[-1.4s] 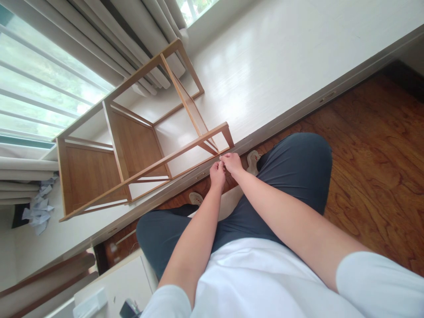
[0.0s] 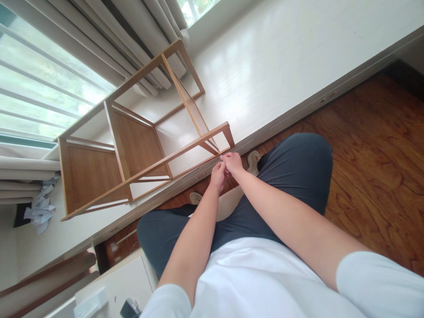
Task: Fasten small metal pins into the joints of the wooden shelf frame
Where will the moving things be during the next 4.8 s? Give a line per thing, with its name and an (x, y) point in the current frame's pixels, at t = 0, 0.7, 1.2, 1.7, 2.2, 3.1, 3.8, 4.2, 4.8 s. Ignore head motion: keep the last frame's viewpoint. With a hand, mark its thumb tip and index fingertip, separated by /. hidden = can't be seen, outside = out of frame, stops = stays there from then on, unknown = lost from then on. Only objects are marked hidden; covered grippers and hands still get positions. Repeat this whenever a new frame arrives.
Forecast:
wooden shelf frame: (140, 140) (140, 140) (137, 143) (133, 146) (134, 146) (150, 146) (160, 151) (147, 156) (163, 136)
small metal hex key: (223, 161) (221, 161) hidden hidden hidden (222, 171) (224, 174) (226, 177) (242, 173)
left hand: (227, 160)/(225, 167) (226, 164)/(225, 169) (215, 152)/(206, 148) (211, 145)/(211, 149) (210, 145)/(210, 149) (159, 196)/(155, 193) (181, 189)/(169, 178) (177, 191)/(174, 181) (137, 202)/(133, 204)
right hand: (221, 157)/(221, 161) (221, 158)/(221, 162) (218, 158)/(219, 164) (219, 159)/(218, 163) (218, 159)/(218, 163) (215, 165)/(220, 167) (219, 174)/(225, 172) (218, 175)/(226, 169) (234, 168)/(242, 163)

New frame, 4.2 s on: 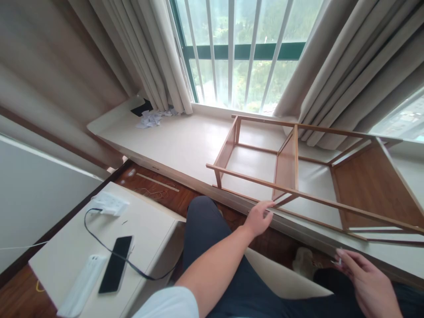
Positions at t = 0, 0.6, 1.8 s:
wooden shelf frame: (293, 173) (285, 164) (288, 167)
small metal hex key: (337, 261) (396, 294) (409, 291)
left hand: (270, 213)/(275, 204) (223, 181)/(218, 177) (222, 182)/(219, 179)
right hand: (337, 252)/(338, 253) (403, 283)/(396, 282) (405, 291)/(398, 289)

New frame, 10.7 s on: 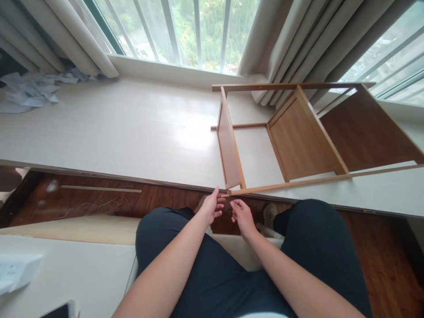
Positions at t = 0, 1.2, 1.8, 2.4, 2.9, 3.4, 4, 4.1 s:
left hand: (219, 186)/(225, 195) (235, 198)/(230, 200) stops
right hand: (231, 201)/(232, 204) (231, 207)/(234, 205) (231, 209)/(232, 210) (229, 207)/(229, 211) (229, 208)/(229, 210) (231, 205)/(228, 211) (231, 208)/(232, 207) (231, 209)/(233, 207)

